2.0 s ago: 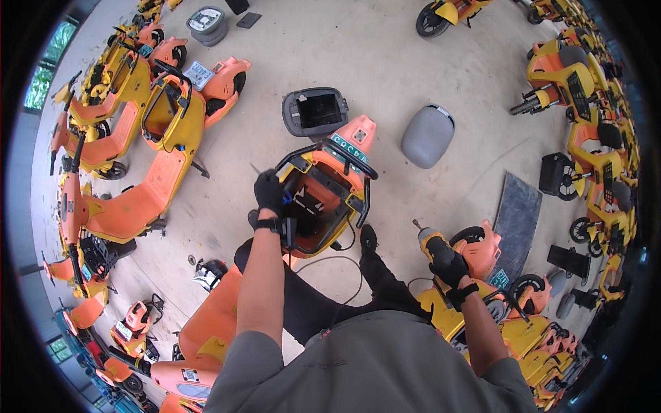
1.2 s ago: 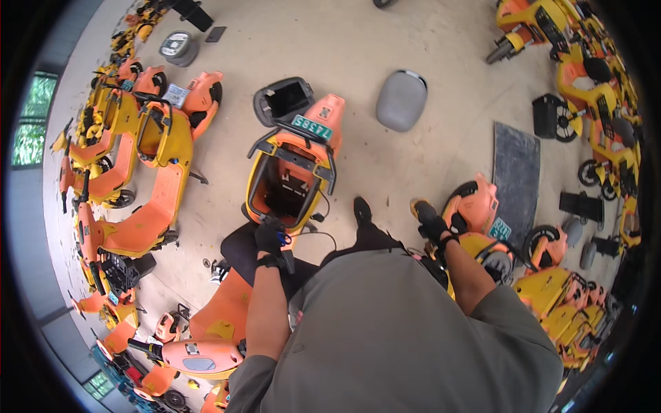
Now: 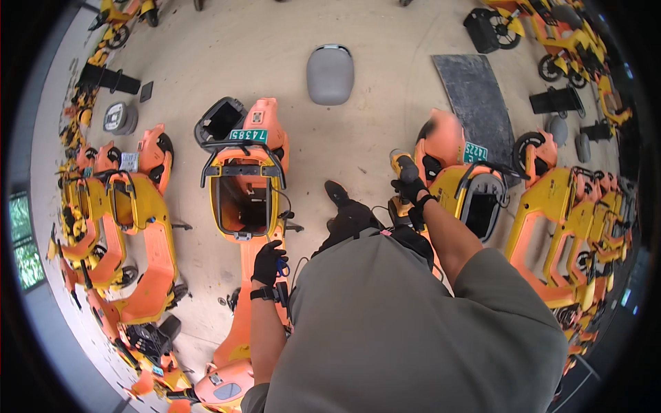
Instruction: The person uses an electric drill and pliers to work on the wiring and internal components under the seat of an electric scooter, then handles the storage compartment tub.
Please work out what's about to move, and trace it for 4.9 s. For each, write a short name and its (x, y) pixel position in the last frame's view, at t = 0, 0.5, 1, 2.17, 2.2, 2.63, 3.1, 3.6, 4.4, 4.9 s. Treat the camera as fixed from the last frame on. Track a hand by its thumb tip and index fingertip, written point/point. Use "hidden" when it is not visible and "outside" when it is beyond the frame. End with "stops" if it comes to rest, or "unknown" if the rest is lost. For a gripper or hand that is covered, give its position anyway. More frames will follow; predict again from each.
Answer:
yellow cordless impact drill: (404, 168) (431, 194) (433, 222) (461, 155) (457, 152) (411, 162) (419, 167) (418, 154) (461, 103) (458, 116)
blue-handled scissors: (281, 267) (290, 263) hidden (337, 146) (338, 148) (351, 173) (354, 178) (371, 138) (344, 63) (340, 52)
metal drill bit: (362, 169) (362, 169) (362, 169) (362, 169) (362, 169) (362, 169) (367, 150) (376, 120) (387, 60) (382, 63)
left hand: (277, 250)/(280, 242) (290, 249)/(283, 230) (286, 263)/(283, 264) (339, 158)/(334, 165) (342, 157)/(338, 166) (359, 177)/(353, 181) (362, 181)/(359, 184) (377, 127)/(378, 128) (363, 50)/(374, 57) (362, 48)/(377, 63)
right hand: (391, 183)/(398, 188) (414, 207)/(425, 199) (419, 233)/(426, 224) (440, 157)/(443, 153) (437, 153)/(440, 149) (398, 164)/(402, 161) (403, 168)/(409, 167) (404, 153)/(408, 150) (444, 112)/(427, 91) (440, 112)/(430, 90)

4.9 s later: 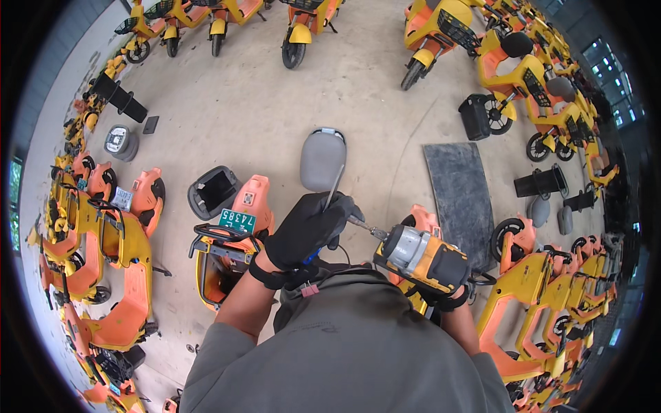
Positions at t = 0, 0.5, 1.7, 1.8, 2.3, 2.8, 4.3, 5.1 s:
yellow cordless impact drill: (423, 260) (431, 264) (438, 259) (435, 260) (428, 264) (431, 262) (395, 199) (393, 151)
blue-handled scissors: (327, 204) (353, 209) (359, 207) (349, 202) (347, 208) (350, 215) (277, 220) (233, 219)
metal drill bit: (362, 224) (378, 230) (393, 224) (381, 220) (376, 228) (384, 226) (366, 160) (368, 127)
left hand: (347, 206)/(359, 217) (371, 217)/(383, 226) (380, 210)/(390, 214) (369, 201)/(381, 211) (370, 211)/(364, 228) (373, 214)/(376, 223) (276, 198)/(288, 203) (262, 219)/(252, 209)
right hand: (408, 256)/(404, 233) (400, 257)/(426, 227) (408, 256)/(420, 233) (408, 256)/(418, 234) (408, 260)/(413, 243) (407, 264)/(411, 247) (379, 214)/(381, 206) (385, 162)/(386, 152)

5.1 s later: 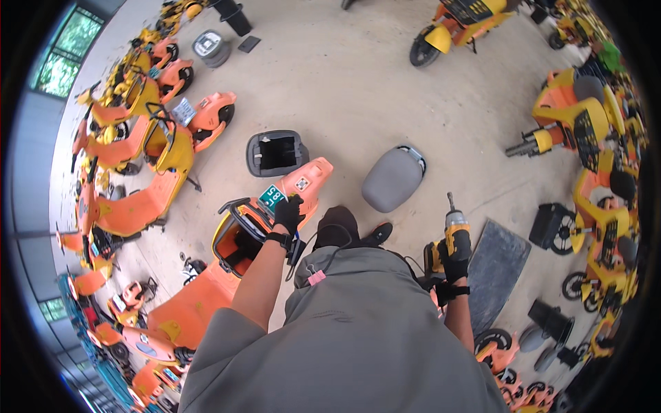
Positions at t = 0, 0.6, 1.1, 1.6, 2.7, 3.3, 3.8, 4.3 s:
yellow cordless impact drill: (454, 240) (442, 215) (407, 180) (401, 176) (417, 286) (372, 331) (373, 326) (395, 324)
blue-handled scissors: (278, 196) (263, 176) (247, 175) (249, 163) (308, 157) (426, 213) (406, 220) (385, 208)
metal drill bit: (450, 199) (433, 180) (397, 155) (394, 157) (438, 248) (403, 313) (393, 310) (410, 312)
gray storage tub: (277, 153) (277, 153) (277, 153) (281, 152) (357, 127) (462, 228) (446, 232) (424, 221)
left hand: (304, 215)/(299, 201) (280, 185)/(272, 186) (250, 181)/(247, 184) (257, 166)/(256, 170) (326, 141)/(325, 140) (444, 209)/(440, 213) (422, 220)/(417, 220) (394, 209)/(392, 209)
right hand: (441, 243)/(448, 236) (429, 220)/(435, 216) (395, 197)/(396, 189) (385, 186)/(391, 180) (426, 289)/(415, 275) (367, 326)/(377, 326) (375, 334)/(378, 322) (400, 319)/(396, 318)

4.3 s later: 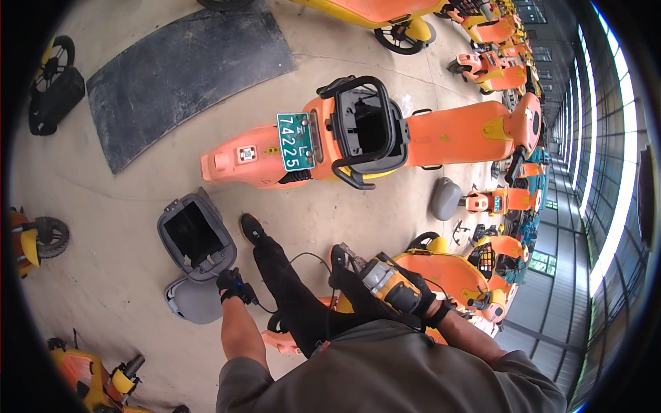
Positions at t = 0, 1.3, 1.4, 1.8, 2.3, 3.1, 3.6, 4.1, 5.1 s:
yellow cordless impact drill: (388, 284) (474, 163) (473, 161) (466, 143) (428, 129) (404, 133) (409, 131) (455, 123) (455, 123)
blue-handled scissors: (241, 283) (297, 97) (301, 95) (306, 90) (329, 93) (362, 88) (358, 93) (336, 87) (329, 94)
metal drill bit: (347, 251) (424, 143) (424, 142) (421, 137) (411, 143) hidden hidden (422, 153) (422, 153)
gray storage tub: (196, 234) (295, 184) stops
left hand: (230, 274)/(232, 276) (313, 102)/(300, 116) (319, 101)/(301, 114) (320, 95)/(302, 106) (342, 90)/(321, 102) (358, 90)/(332, 101) (364, 93)/(344, 103) (354, 88)/(335, 105) (343, 103)/(324, 113)
right hand: (384, 293)/(375, 274) (404, 178)/(405, 175) (404, 177)/(404, 174) (400, 164)/(402, 157) (382, 155)/(387, 155) (379, 145)/(382, 146) (385, 138)/(378, 148) (377, 138)/(380, 138) (370, 157)/(385, 141)

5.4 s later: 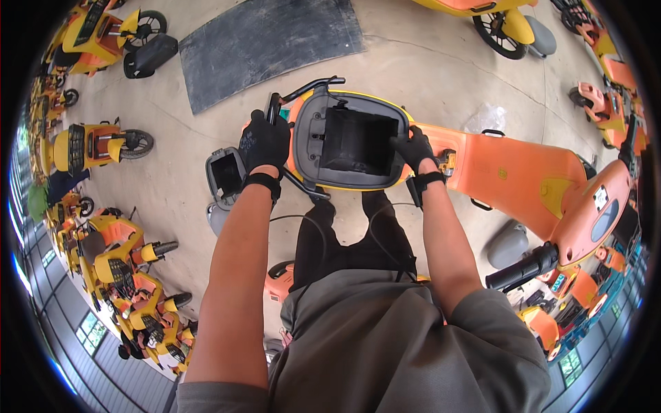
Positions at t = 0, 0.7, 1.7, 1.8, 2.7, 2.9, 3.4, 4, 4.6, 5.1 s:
black cable with blue connector: (330, 95) (330, 95) (330, 95) (330, 95) (330, 95) (329, 98) (328, 104) (327, 113) (355, 141) (385, 138)
right hand: (392, 142)/(412, 129) (392, 149)/(409, 142) (389, 143)/(402, 146) (389, 145)/(402, 143) (393, 143)/(414, 134) (414, 125)/(430, 129) (373, 123)/(376, 113) (320, 135)/(319, 127) (334, 162)/(335, 163) (397, 151)/(394, 148)

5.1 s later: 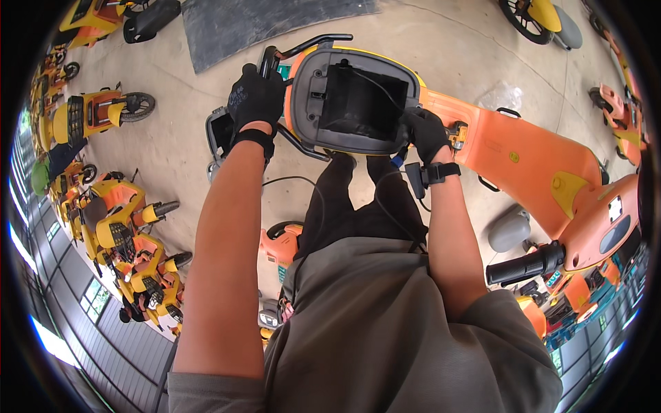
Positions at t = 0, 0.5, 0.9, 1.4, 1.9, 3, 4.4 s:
black cable with blue connector: (393, 101) (364, 128) (369, 120) (351, 132) (363, 120) (342, 138) (357, 100)
right hand: (404, 117)/(401, 113) (345, 165)/(344, 155) (369, 152)/(380, 131) (357, 163)/(356, 148) (360, 162)/(362, 139) (353, 142)/(341, 134) (343, 124)/(338, 117)

